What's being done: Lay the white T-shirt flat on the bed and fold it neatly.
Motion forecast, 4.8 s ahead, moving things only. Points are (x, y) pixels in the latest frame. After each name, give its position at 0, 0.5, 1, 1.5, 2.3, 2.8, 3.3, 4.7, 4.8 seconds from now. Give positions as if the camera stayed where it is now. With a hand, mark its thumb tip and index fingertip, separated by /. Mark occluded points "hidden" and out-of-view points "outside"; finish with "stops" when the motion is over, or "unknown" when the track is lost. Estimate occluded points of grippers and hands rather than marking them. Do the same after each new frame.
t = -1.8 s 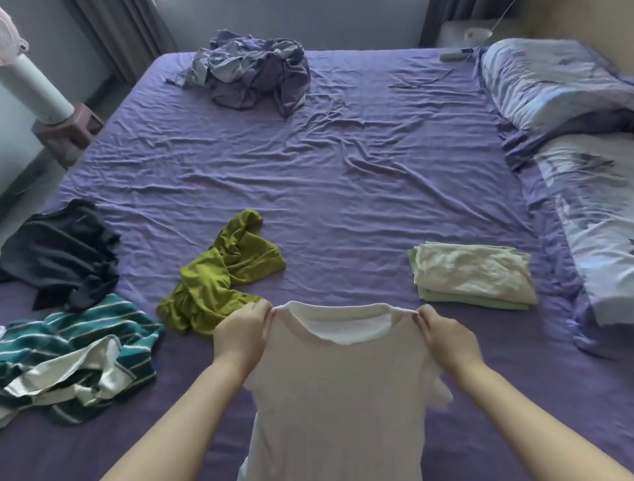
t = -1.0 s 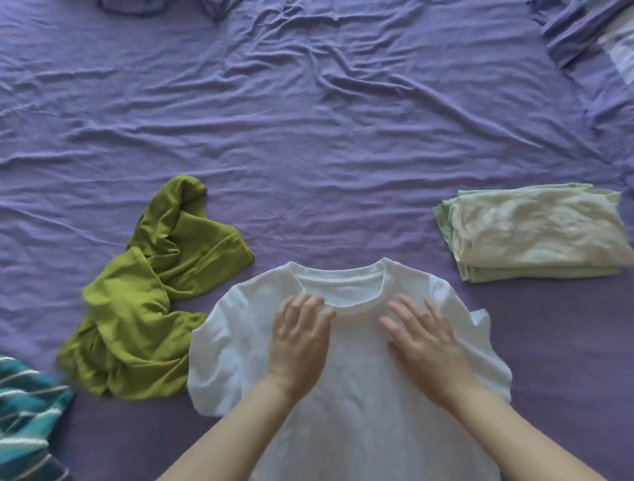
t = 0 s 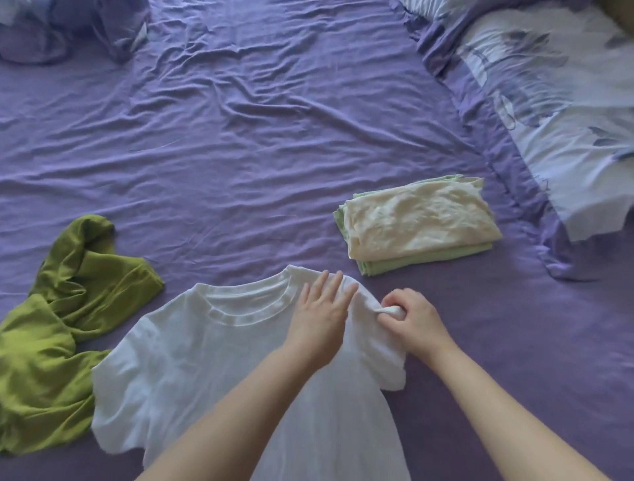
white T-shirt: (287, 402) (296, 411) (289, 412) (273, 410) (269, 439) (274, 455) (261, 444) (281, 429) (280, 430)
left hand: (337, 307)/(353, 276) (339, 298)/(362, 270) (352, 305)/(351, 293) (377, 365)/(361, 313) (317, 327)/(310, 296) (333, 376)/(325, 336) (136, 405)/(119, 369) (117, 363)/(133, 345) (134, 381)/(146, 371)
right hand: (379, 316)/(381, 313) (391, 307)/(405, 281) (401, 328)/(425, 299) (405, 325)/(415, 292) (358, 415)/(353, 397) (355, 445)/(359, 398) (245, 446)/(239, 394) (207, 386)/(216, 350) (204, 388)/(209, 354)

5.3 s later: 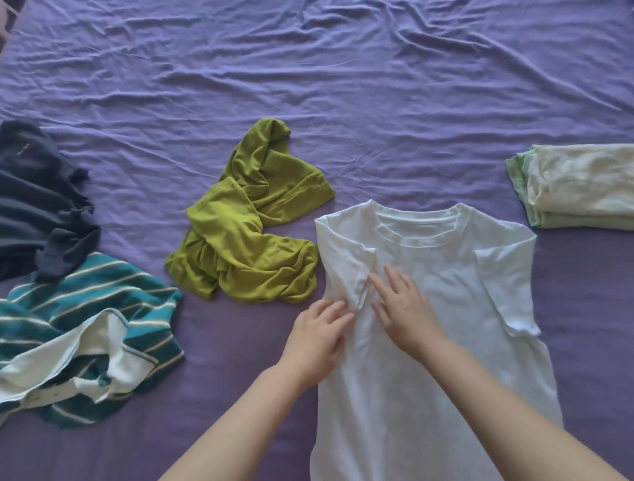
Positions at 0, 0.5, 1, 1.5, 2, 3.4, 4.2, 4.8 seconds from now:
white T-shirt: (431, 352) (431, 352) (444, 379) (435, 389) (428, 392) (451, 361) (432, 288) (448, 275)
left hand: (340, 333)/(353, 312) (343, 397)/(333, 353) outside outside/(379, 472) outside (371, 362)/(373, 365) (360, 206)/(358, 206) (387, 215)/(384, 204)
right hand: (373, 298)/(370, 270) (386, 416)/(377, 369) outside/(360, 436) outside/(410, 468) outside (504, 361)/(506, 363) (485, 210)/(483, 209) (484, 222)/(480, 203)

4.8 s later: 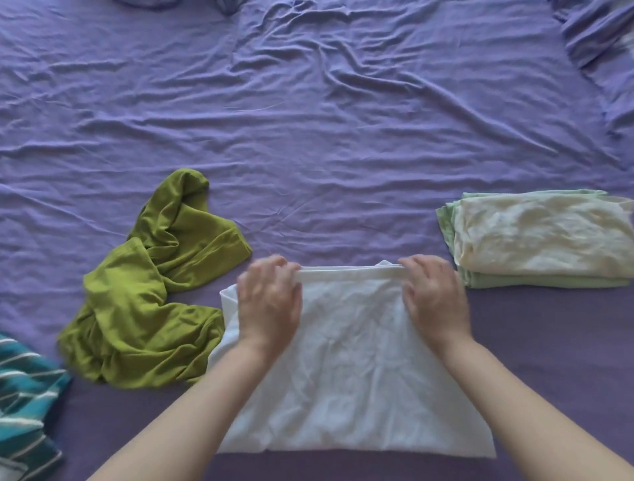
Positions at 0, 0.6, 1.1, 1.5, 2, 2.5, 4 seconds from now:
white T-shirt: (352, 362) (341, 361) (341, 361) (341, 361) (341, 361) (335, 364) (272, 358)
left hand: (295, 283)/(294, 269) (360, 358)/(354, 323) (274, 335)/(266, 294) (323, 367)/(315, 327) (474, 443)/(468, 376) (463, 436)/(459, 418) (243, 378)/(227, 376)
right hand: (408, 285)/(403, 263) (388, 334)/(396, 300) (270, 340)/(284, 319) (379, 339)/(387, 321) (442, 325)/(430, 302) (437, 315)/(451, 272) (306, 349)/(333, 317)

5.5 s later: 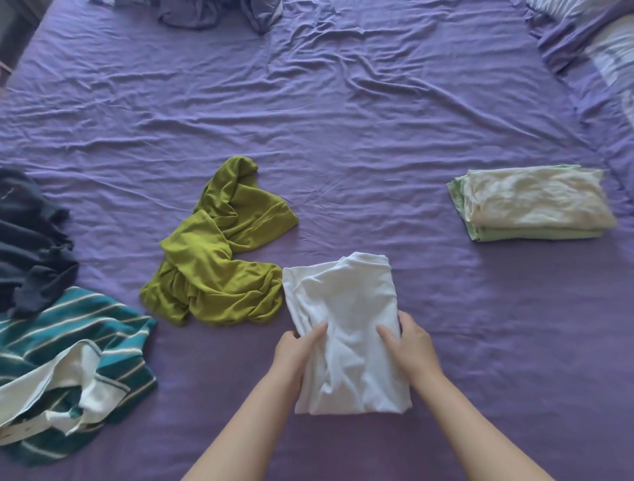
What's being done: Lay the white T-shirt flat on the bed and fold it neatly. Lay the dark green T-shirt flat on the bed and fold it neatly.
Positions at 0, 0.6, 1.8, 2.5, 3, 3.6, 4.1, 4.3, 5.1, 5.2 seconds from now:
white T-shirt: (349, 335) (497, 315) (538, 327) (538, 327) hidden hidden hidden hidden hidden hidden
olive green T-shirt: (218, 248) (218, 248) (218, 248) (218, 248) (221, 249) (168, 138) outside hidden hidden hidden
left hand: (327, 324)/(313, 332) (489, 323)/(479, 295) (533, 359)/(529, 316) (274, 324)/(269, 290) (207, 270)/(208, 268) outside unknown
right hand: (380, 325)/(388, 316) (557, 296)/(544, 276) (563, 347)/(569, 309) (313, 326)/(310, 295) (257, 288)/(259, 285) (216, 20)/outside unknown

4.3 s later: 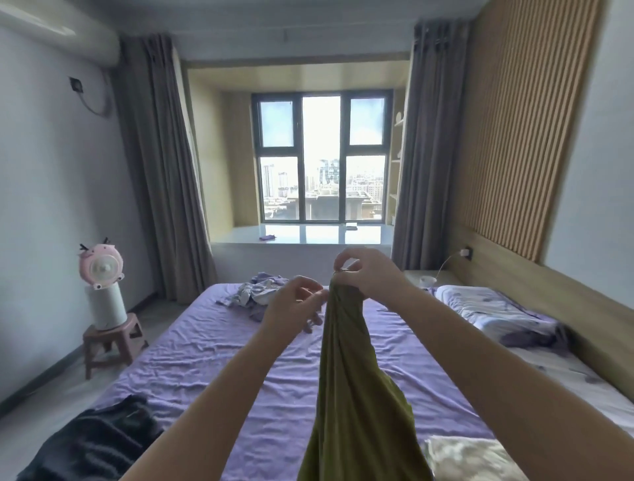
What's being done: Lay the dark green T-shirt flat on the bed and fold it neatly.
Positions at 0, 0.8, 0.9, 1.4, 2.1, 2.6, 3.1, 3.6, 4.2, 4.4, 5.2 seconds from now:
olive green T-shirt: (359, 402) (389, 394) (381, 398) (337, 375) (306, 403) (271, 340) (273, 394) (307, 404) (296, 374) (296, 377) (280, 392)
left hand: (328, 296)/(322, 293) (414, 294)/(386, 272) (420, 301)/(405, 285) (357, 251)/(359, 258) (298, 287)/(292, 290) (244, 196)/(244, 192) (217, 266)/(210, 259) (300, 305)/(299, 303) (301, 249)/(311, 258) (277, 250)/(287, 264) (200, 271)/(209, 270)
right hand: (333, 276)/(334, 270) (406, 279)/(382, 265) (397, 276)/(384, 262) (368, 274)/(355, 266) (290, 268)/(290, 266) (301, 351)/(302, 346) (322, 303)/(312, 288) (302, 309)/(284, 280) (298, 298)/(298, 263) (297, 292)/(296, 272) (371, 322)/(365, 307)

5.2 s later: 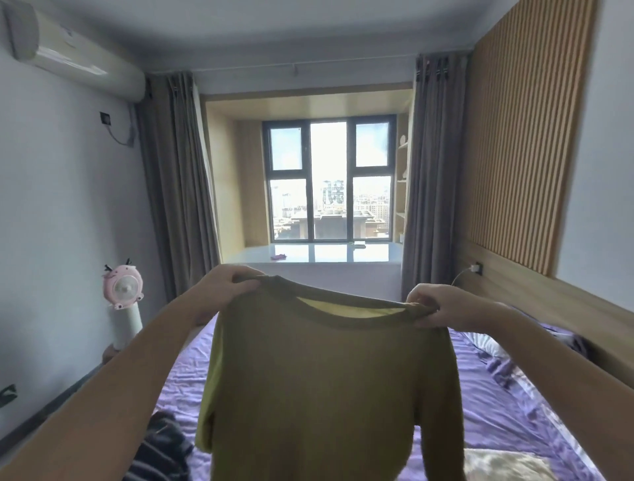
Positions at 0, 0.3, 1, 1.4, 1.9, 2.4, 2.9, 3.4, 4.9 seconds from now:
olive green T-shirt: (327, 392) (328, 394) (359, 425) (361, 473) (362, 477) outside (317, 475) (319, 470) outside
left hand: (262, 281)/(271, 279) (266, 277)/(267, 280) (272, 290)/(266, 291) (279, 328)/(265, 332) (282, 340)/(262, 344) (283, 409)/(273, 423) (287, 412)/(285, 417) (293, 416)/(292, 420) (366, 426)/(365, 423)
right hand: (411, 323)/(405, 310) (413, 306)/(418, 304) (437, 313)/(442, 304) (432, 329)/(422, 330) (416, 344)/(421, 342) (375, 407)/(386, 424) (357, 419)/(361, 427) (350, 421)/(354, 425) (406, 468)/(413, 461)

